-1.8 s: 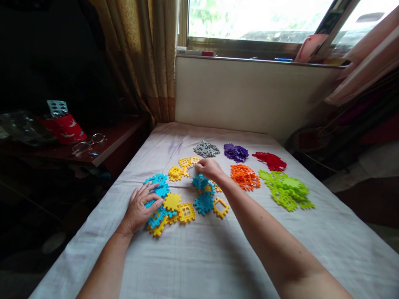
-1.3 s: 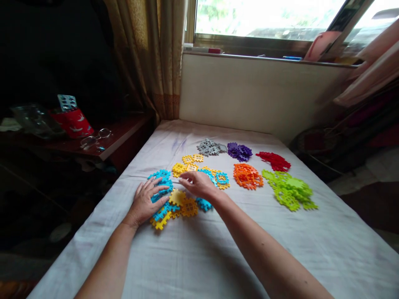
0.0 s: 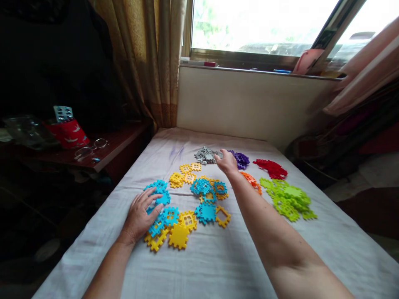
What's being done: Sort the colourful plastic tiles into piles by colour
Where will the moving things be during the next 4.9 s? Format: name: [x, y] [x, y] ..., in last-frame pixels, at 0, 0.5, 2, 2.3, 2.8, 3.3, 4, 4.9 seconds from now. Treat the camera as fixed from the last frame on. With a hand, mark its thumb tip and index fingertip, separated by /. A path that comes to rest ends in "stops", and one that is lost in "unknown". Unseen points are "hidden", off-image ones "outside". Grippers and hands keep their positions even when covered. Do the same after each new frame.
blue arch frame tile: [220, 188] hidden [211, 205] [210, 206] [245, 206] [251, 219] [258, 218] hidden
solid blue tile: [206, 213] [206, 213] [206, 213] [206, 213] [206, 213] [206, 213] [230, 223] [254, 217]
left hand: [159, 204]/[160, 197] [159, 200]/[160, 192] [195, 232]/[198, 222] [198, 236]/[207, 224] [207, 244]/[210, 235] [211, 248]/[214, 244] [202, 239]/[208, 230] [204, 239]/[208, 235]
right hand: [214, 155]/[216, 151] [187, 179]/[185, 176] [214, 219]/[211, 204] [212, 215]/[210, 205] [245, 215]/[243, 213] [248, 226]/[246, 221] [247, 232]/[240, 229] [249, 230]/[246, 229]

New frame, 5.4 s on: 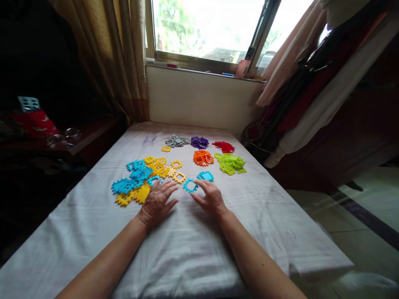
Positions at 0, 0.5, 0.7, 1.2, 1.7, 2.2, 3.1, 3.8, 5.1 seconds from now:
blue open frame tile: [191, 186] [206, 179] [205, 179] hidden hidden hidden hidden hidden hidden
blue open frame tile: [154, 180] [159, 183] [172, 183] [200, 179] [203, 179] [203, 179] hidden hidden hidden
blue cut-out tile: hidden hidden hidden [123, 187] [123, 187] [133, 174] [201, 175] [202, 177] hidden
blue cut-out tile: hidden hidden hidden hidden hidden hidden [146, 175] [148, 175] [196, 177]
left hand: [174, 198]/[178, 189] [158, 189]/[158, 187] [168, 191]/[171, 189] [188, 192]/[190, 178] [161, 183]/[162, 178] [136, 174]/[136, 174] [197, 173]/[195, 174] [151, 176]/[145, 172] [187, 172]/[187, 172]
right hand: [193, 193]/[193, 182] [207, 187]/[210, 179] [208, 185]/[207, 181] [200, 180]/[200, 174] [209, 176]/[208, 172] [218, 175]/[215, 173] [217, 171]/[213, 170] stops

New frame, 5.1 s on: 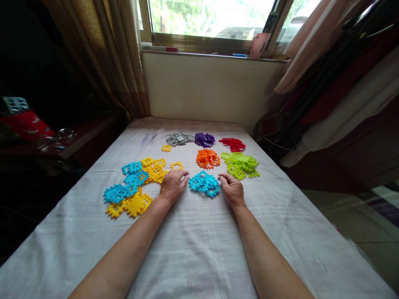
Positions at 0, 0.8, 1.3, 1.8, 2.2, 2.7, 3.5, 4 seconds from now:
blue square frame tile: [135, 179] [146, 174] [198, 186] [216, 179] [215, 182] [215, 182] hidden hidden
blue cut-out tile: hidden hidden [117, 194] [117, 191] [117, 192] [125, 189] [184, 184] [214, 181]
left hand: [188, 177]/[188, 176] [150, 178]/[145, 167] [197, 196]/[196, 175] [120, 181]/[120, 175] [123, 193]/[118, 184] [130, 192]/[127, 179] [184, 201]/[183, 181] [127, 180]/[128, 176]
right hand: [221, 177]/[217, 175] [222, 177]/[218, 175] [200, 187]/[199, 181] [223, 178]/[222, 177] stops

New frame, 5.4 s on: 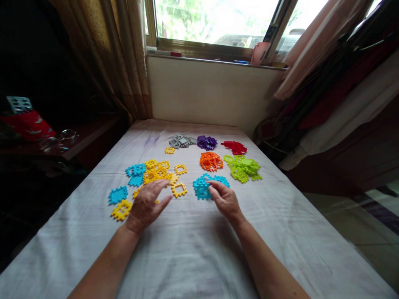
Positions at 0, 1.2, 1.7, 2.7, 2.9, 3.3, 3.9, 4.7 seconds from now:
blue window tile: [203, 189] [223, 191] [227, 195] hidden hidden hidden hidden hidden
solid blue tile: [118, 195] [144, 192] [183, 205] [231, 195] [231, 195] hidden hidden hidden
blue window tile: [136, 170] [136, 170] [136, 170] [139, 167] [174, 181] [206, 195] [228, 194] [233, 197]
solid blue tile: [136, 181] [136, 181] [136, 181] [136, 181] [136, 181] [136, 181] [136, 181] [128, 178]
left hand: [169, 196]/[168, 183] [143, 186]/[142, 177] [181, 200]/[181, 189] [144, 171]/[140, 161] [171, 187]/[168, 169] [202, 204]/[203, 181] [135, 184]/[127, 179] [134, 180]/[125, 177]
right hand: [210, 188]/[206, 185] [230, 184]/[226, 183] [189, 206]/[185, 198] [236, 186]/[234, 188] [233, 183]/[231, 186] [209, 195]/[206, 189] [230, 189]/[229, 186] [240, 179]/[237, 182]

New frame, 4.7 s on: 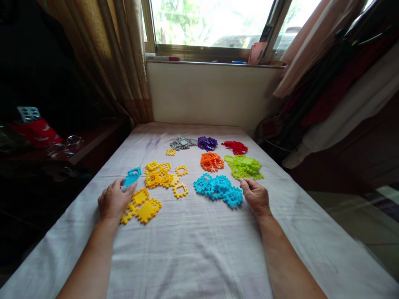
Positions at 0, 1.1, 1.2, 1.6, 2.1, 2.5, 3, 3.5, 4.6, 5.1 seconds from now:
solid yellow tile: [148, 211] [148, 211] [148, 211] [148, 211] [148, 211] [148, 211] [148, 211] [154, 196] [153, 200] [153, 200]
solid blue tile: [130, 180] [218, 203] [218, 203] [218, 203] [219, 204] [228, 203] [233, 207] stops
blue arch frame tile: [135, 172] [136, 173] [136, 173] [157, 168] [207, 180] hidden hidden hidden hidden hidden
yellow window tile: [170, 152] [170, 152] [170, 152] [170, 152] [170, 152] [170, 152] [170, 152] [170, 152] [173, 163] [182, 161]
left hand: [136, 181]/[127, 179] [153, 175]/[152, 169] [140, 175]/[137, 172] [158, 173]/[156, 174] [218, 205]/[208, 176] [228, 206]/[220, 178] [191, 204]/[186, 176] [154, 205]/[150, 181] [136, 172]/[138, 170] [144, 178]/[146, 175]
right hand: [240, 179]/[237, 182] [241, 178]/[237, 181] [242, 178]/[237, 180] [241, 179]/[236, 181] [228, 183]/[226, 178] [228, 184]/[225, 180] [235, 181]/[231, 180] [178, 183]/[182, 171] [175, 167]/[175, 167] [187, 156]/[186, 161]

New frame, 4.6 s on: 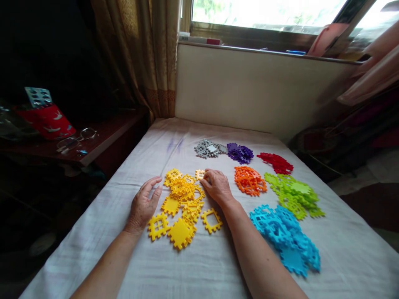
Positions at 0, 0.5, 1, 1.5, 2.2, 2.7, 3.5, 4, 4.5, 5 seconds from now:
yellow window tile: [201, 174] [212, 174] [214, 174] [214, 174] hidden hidden hidden hidden hidden hidden
yellow cut-out tile: hidden [183, 188] [183, 188] [183, 189] [213, 169] [209, 175] hidden hidden hidden hidden
yellow cut-out tile: hidden hidden hidden hidden [185, 189] [185, 189] [207, 171] [210, 172] stops
yellow square frame tile: [211, 220] [211, 220] [211, 220] [211, 220] [211, 220] [211, 220] [211, 220] [211, 220] [215, 215] [219, 183]
left hand: [160, 187]/[160, 181] [168, 195]/[169, 189] [165, 193]/[168, 188] [167, 195]/[170, 189] stops
right hand: [202, 180]/[202, 180] [219, 168]/[216, 173] [192, 181]/[191, 174] [181, 195]/[178, 184] [209, 173]/[213, 168] [200, 180]/[199, 173] [206, 174]/[207, 167] [209, 189]/[208, 189] [215, 221]/[215, 210] [215, 186]/[219, 181]

